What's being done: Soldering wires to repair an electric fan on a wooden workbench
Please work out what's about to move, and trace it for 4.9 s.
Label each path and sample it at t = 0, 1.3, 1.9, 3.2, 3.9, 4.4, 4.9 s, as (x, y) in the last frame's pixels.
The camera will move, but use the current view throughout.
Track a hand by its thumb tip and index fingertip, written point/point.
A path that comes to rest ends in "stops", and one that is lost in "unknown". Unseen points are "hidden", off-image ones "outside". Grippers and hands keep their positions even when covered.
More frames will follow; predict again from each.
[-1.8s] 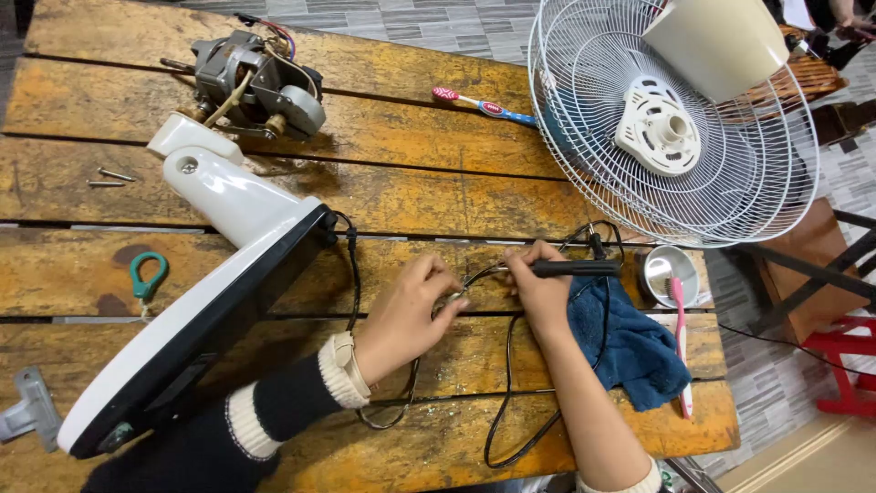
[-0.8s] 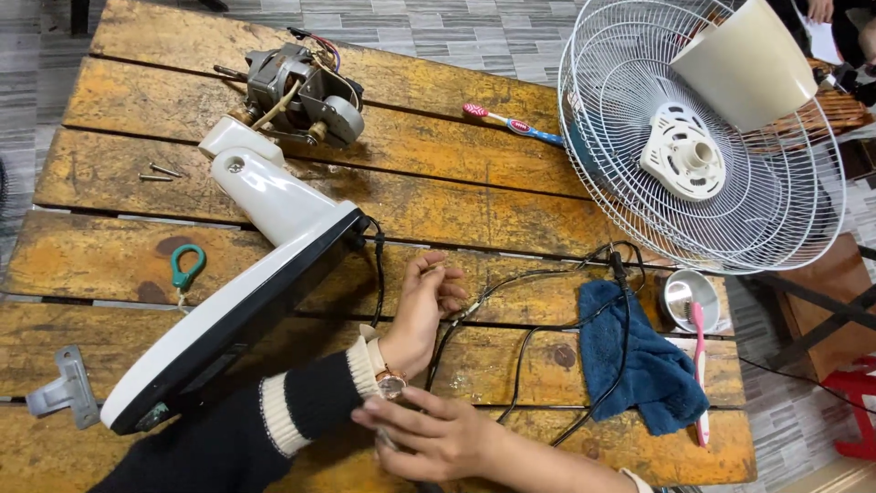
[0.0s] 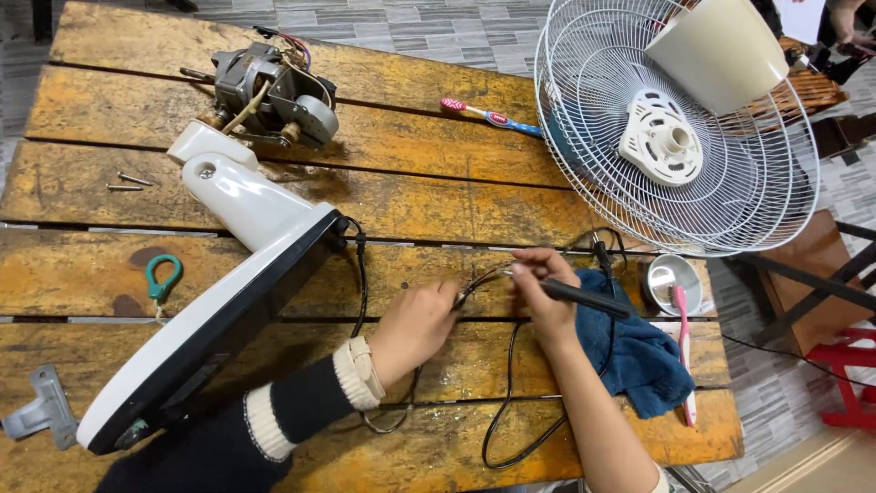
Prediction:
black-handled tool with metal tip: (572, 293) (549, 287) (551, 277) (544, 280) (561, 282) (556, 301) (548, 305)
left hand: (452, 319)/(452, 301) (462, 328)/(447, 315) (456, 305)/(464, 303) (464, 304)/(470, 302) (465, 304)/(471, 301) (454, 292)/(468, 295) (458, 298)/(470, 292)
right hand: (513, 267)/(514, 255) (493, 272)/(511, 285) (500, 266)/(510, 282) (501, 268)/(511, 291) (514, 262)/(527, 283) (506, 275)/(513, 304) (491, 276)/(498, 299)

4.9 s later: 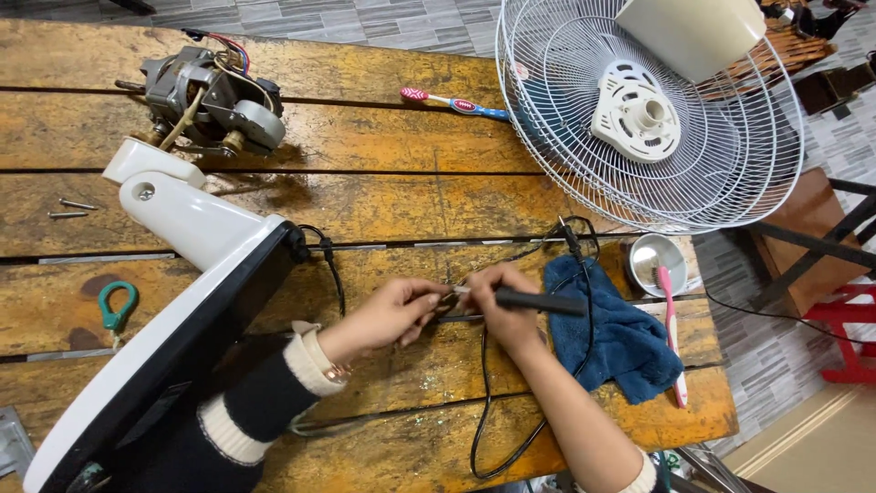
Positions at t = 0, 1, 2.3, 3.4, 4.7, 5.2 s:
black-handled tool with metal tip: (526, 300) (510, 282) (517, 303) (511, 301) (494, 306) (510, 300)
black fan power cord: (448, 299) (433, 309) (443, 317) stops
left hand: (433, 299)/(447, 291) (422, 333)/(419, 315) (432, 328)/(432, 334) (431, 330)/(430, 336) (429, 330)/(431, 333) (430, 325)/(432, 328)
right hand: (465, 274)/(475, 297) (460, 273)/(480, 291) (476, 284)/(488, 311) (470, 285)/(484, 312) (452, 301)/(467, 320) (465, 289)/(468, 298)

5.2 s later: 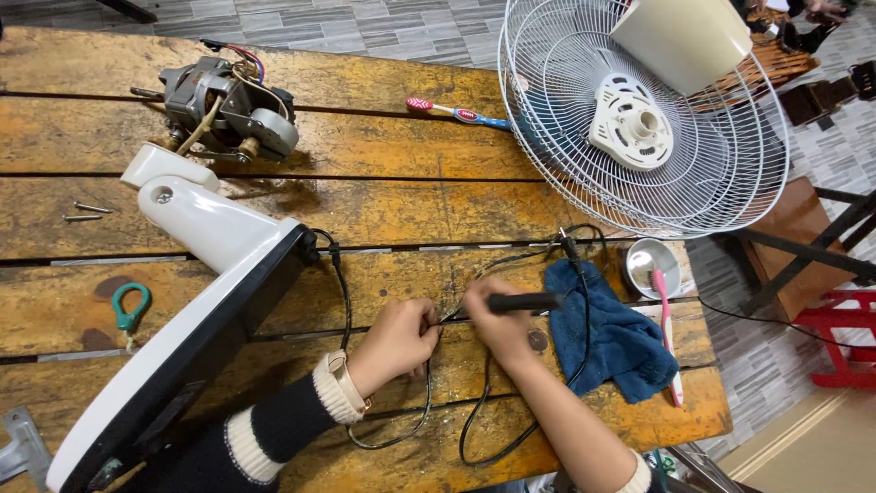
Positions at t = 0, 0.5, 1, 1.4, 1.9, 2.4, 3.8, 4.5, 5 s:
black-handled tool with metal tip: (512, 301) (552, 288) (547, 279) (535, 281) (522, 270) (546, 284) (532, 282) (521, 297) (534, 293)
black fan power cord: (446, 319) (449, 302) (453, 318) (448, 322) (461, 309) (460, 305) (462, 305) (457, 303) (453, 302)
left hand: (435, 326)/(437, 329) (434, 316)/(431, 312) (436, 330)/(440, 333) (432, 338)/(430, 347) (455, 320)/(453, 313) (442, 316)/(450, 310) (449, 311)/(459, 301) (436, 306)/(450, 298) (441, 304)/(453, 294)
right hand: (468, 292)/(471, 300) (498, 259)/(501, 276) (488, 269)/(504, 294) (488, 268)/(501, 287) (477, 261)/(493, 282) (488, 263)/(501, 291) (482, 276)/(494, 297) (470, 280)/(483, 305) (481, 270)/(495, 296)

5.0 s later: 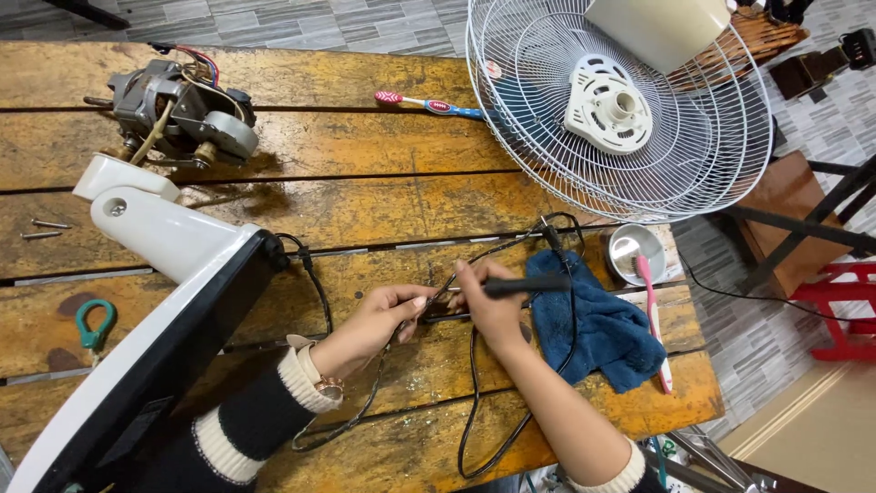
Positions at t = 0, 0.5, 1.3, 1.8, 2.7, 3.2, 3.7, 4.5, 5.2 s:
black-handled tool with metal tip: (515, 286) (518, 286) (513, 288) (507, 286) (519, 264) (525, 252) (535, 247) (546, 255) (496, 272)
left hand: (419, 302)/(432, 292) (419, 305)/(435, 292) (418, 302)/(434, 289) (420, 304)/(435, 289) (429, 315)/(435, 292) (420, 338)/(415, 307) (396, 322)/(406, 315) (387, 326)/(402, 329) (400, 329)/(408, 331)
right hand: (460, 265)/(475, 291) (462, 262)/(476, 288) (454, 267)/(472, 296) (450, 273)/(469, 294) (462, 249)/(461, 247) (477, 242)/(479, 259) (490, 239)/(489, 257) (488, 237)/(496, 256) (451, 268)/(465, 285)

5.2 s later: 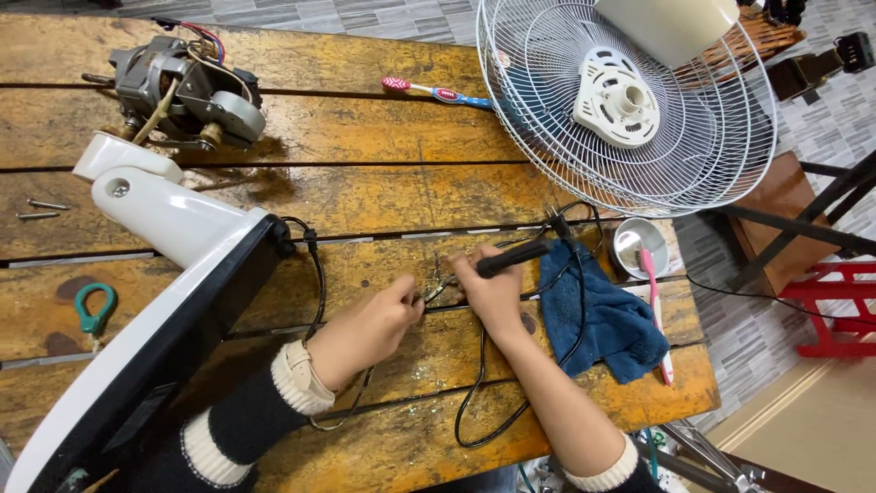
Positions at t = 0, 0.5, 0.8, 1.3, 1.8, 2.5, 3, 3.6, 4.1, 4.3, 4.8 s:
black-handled tool with metal tip: (501, 262) (491, 261) (492, 256) (486, 257) (486, 266) (486, 272) (481, 276) (487, 267) (484, 264) (489, 263) (529, 248)
left hand: (406, 317)/(414, 319) (390, 325)/(402, 328) (393, 326)/(402, 334) (392, 329)/(398, 336) (395, 325)/(398, 331) (398, 328)/(400, 334) (399, 325)/(403, 331) (401, 324)/(404, 329) (400, 327)/(406, 329) (401, 326)/(406, 327) (422, 318)/(416, 305)
right hand: (456, 257)/(470, 275) (442, 268)/(456, 283) (442, 269)/(456, 280) (443, 266)/(456, 282) (443, 267)/(457, 284) (435, 278)/(452, 293) (433, 277)/(451, 296) (445, 263)/(458, 284) (437, 257)/(452, 284) (450, 258)/(459, 283) (474, 235)/(491, 255)

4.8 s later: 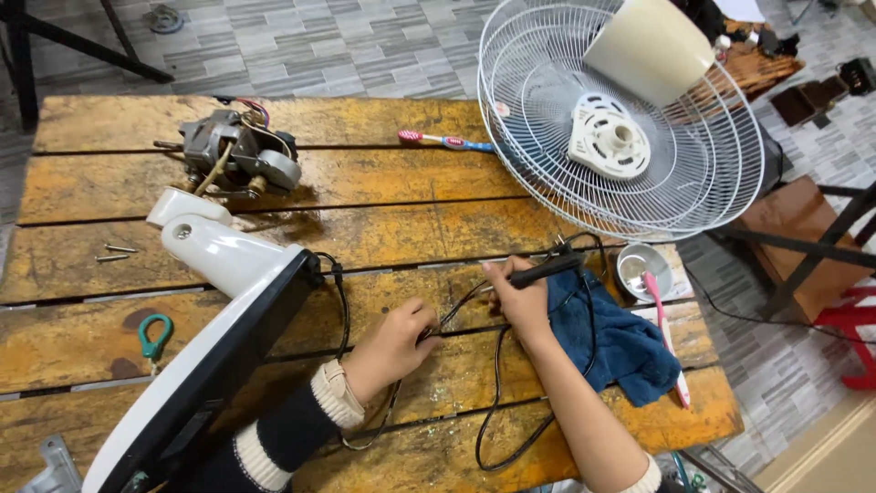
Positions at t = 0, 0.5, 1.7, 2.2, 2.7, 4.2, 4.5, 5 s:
black-handled tool with metal tip: (535, 273) (531, 273) (514, 292) (526, 293) (511, 298) (499, 294) stops
left hand: (438, 340)/(432, 328) (421, 327)/(425, 324) (431, 339)/(428, 340) (433, 341)/(428, 338) (434, 340)/(429, 339) stops
right hand: (483, 263)/(501, 281) (476, 263)/(479, 266) (474, 289)/(488, 309) (487, 290)/(502, 306) (471, 292)/(483, 311) (452, 303)/(482, 313) stops

